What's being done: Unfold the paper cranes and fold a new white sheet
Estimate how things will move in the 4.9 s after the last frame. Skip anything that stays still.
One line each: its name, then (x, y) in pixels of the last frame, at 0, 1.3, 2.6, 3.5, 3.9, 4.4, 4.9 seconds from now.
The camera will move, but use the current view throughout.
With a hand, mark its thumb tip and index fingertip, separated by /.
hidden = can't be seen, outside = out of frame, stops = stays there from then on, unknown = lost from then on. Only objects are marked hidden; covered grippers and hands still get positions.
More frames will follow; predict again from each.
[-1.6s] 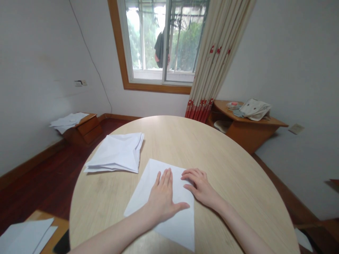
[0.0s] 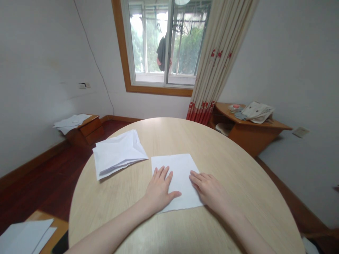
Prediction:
white paper sheet: (176, 181) (182, 186) (191, 176) (192, 177) (190, 172) (189, 171) (188, 170)
left hand: (180, 194)/(173, 173) (166, 176)/(168, 172) (178, 200)/(176, 187) (176, 186)/(173, 185) (174, 182)/(173, 184) stops
right hand: (197, 183)/(189, 181) (185, 202)/(176, 196) (184, 191)/(178, 178) (193, 192)/(184, 184) (200, 190)/(189, 174) (190, 196)/(177, 184) (186, 192)/(174, 177)

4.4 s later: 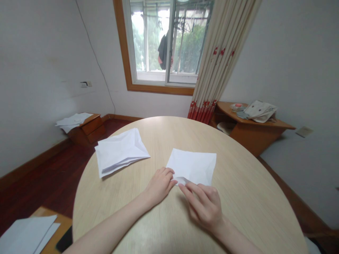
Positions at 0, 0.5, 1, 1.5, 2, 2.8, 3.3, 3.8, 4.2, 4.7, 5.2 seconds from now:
white paper sheet: (191, 169) (190, 169) (187, 168) (184, 168) (181, 168) (182, 168) (181, 168) (181, 169) (180, 169) (180, 169) (177, 169)
left hand: (176, 180)/(174, 183) (175, 180)/(174, 182) (180, 187)/(176, 189) (182, 192)/(180, 194) (184, 196)/(189, 189) (182, 198)/(188, 184) (182, 197)/(187, 185) (182, 197)/(187, 186) (182, 197)/(188, 186) (182, 198)/(187, 184) (182, 193)/(184, 183)
right hand: (193, 195)/(180, 182) (189, 190)/(176, 175) (191, 177)/(188, 177) (193, 174)/(194, 179) (189, 175)/(187, 164) (191, 176)/(213, 153) (189, 175)/(206, 153) (187, 173)/(211, 153) (186, 173)/(207, 152) stops

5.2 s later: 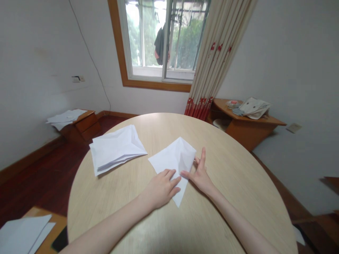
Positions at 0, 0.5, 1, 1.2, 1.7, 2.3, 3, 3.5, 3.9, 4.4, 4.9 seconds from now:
left hand: (179, 189)/(181, 179) (176, 185)/(179, 179) (175, 185)/(179, 179) (175, 185)/(180, 178) (175, 184)/(180, 178) (175, 184)/(180, 178) (175, 183)/(180, 178) (175, 184)/(179, 178) (178, 184)/(178, 180) (178, 190)/(175, 176) (176, 190)/(179, 187)
right hand: (181, 170)/(205, 148) (188, 173)/(191, 175) (188, 175)/(192, 181) (188, 175)/(192, 182) (187, 179)/(191, 187) (186, 189)/(188, 196) (186, 203)/(189, 212) (185, 202)/(196, 204) (188, 176)/(185, 181) (192, 174)/(181, 167) (199, 177)/(187, 175)

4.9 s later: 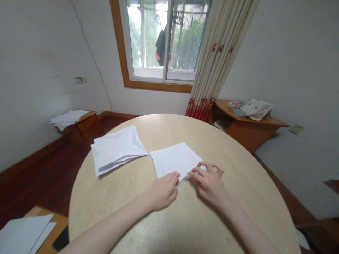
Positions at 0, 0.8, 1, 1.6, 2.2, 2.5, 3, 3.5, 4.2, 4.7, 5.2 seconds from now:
white paper sheet: (176, 166) (177, 168) (176, 166) (172, 170) (170, 185) (167, 189) (166, 192) (164, 200) (163, 201) (162, 206) (161, 207)
left hand: (176, 190)/(180, 187) (174, 196)/(179, 193) (177, 188)/(174, 192) (176, 180)/(173, 185) (183, 189)/(179, 193) (177, 192)/(186, 176) (178, 195)/(187, 201) (182, 199)/(185, 197) (179, 200)/(182, 198) (179, 201)/(182, 198) (180, 197)/(174, 205)
right hand: (200, 178)/(188, 176) (190, 182)/(183, 182) (191, 181)/(184, 181) (191, 177)/(194, 184) (190, 175)/(191, 181) (187, 179)/(188, 186) (185, 182)/(187, 187) (185, 184)/(188, 189) (185, 187)/(187, 190) (185, 187)/(186, 190) (183, 185)/(184, 188)

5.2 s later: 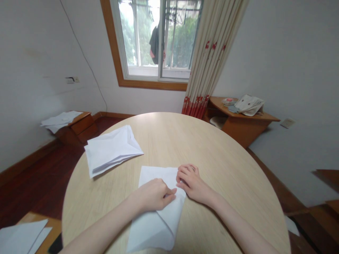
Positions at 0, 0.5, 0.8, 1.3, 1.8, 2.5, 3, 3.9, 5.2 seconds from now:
white paper sheet: (157, 205) (158, 204) (159, 205) (159, 205) (159, 205) (159, 204) (159, 205) (160, 205) (162, 198)
left hand: (176, 194)/(170, 202) (176, 191)/(168, 199) (177, 190)/(167, 199) (175, 192)/(166, 199) (175, 191)/(165, 200) (175, 190)/(164, 200) (175, 191)/(165, 199) (175, 189)/(164, 200) (178, 192)/(167, 179)
right hand: (179, 182)/(179, 185) (181, 179)/(177, 170) (185, 190)/(194, 198) (188, 192)/(192, 200) (186, 186)/(191, 195) (185, 175)/(189, 181) (186, 170)/(189, 174) (187, 163)/(187, 170) (181, 172)/(177, 173)

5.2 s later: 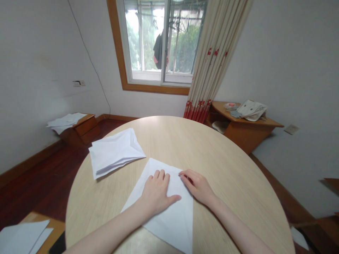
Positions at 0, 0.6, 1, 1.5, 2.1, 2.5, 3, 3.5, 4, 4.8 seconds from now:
white paper sheet: (164, 202) (163, 201) (163, 196) (167, 186) (170, 178) (175, 178) (175, 178) (180, 177) (178, 178) (186, 172)
left hand: (179, 196)/(169, 183) (184, 201)/(170, 181) (182, 199)/(172, 185) (179, 195)/(170, 174) (174, 188)/(170, 173) (173, 190)/(174, 173) (174, 187)/(172, 168) (166, 177)/(167, 171) (165, 174)/(167, 172) (177, 192)/(177, 183)
right hand: (183, 176)/(179, 178) (184, 180)/(172, 175) (186, 181)/(175, 174) (191, 181)/(180, 175) (195, 185)/(185, 178) (189, 182)/(180, 173) (189, 182)/(181, 174) (186, 185)/(180, 181) (183, 191)/(175, 184) (184, 184)/(178, 172)

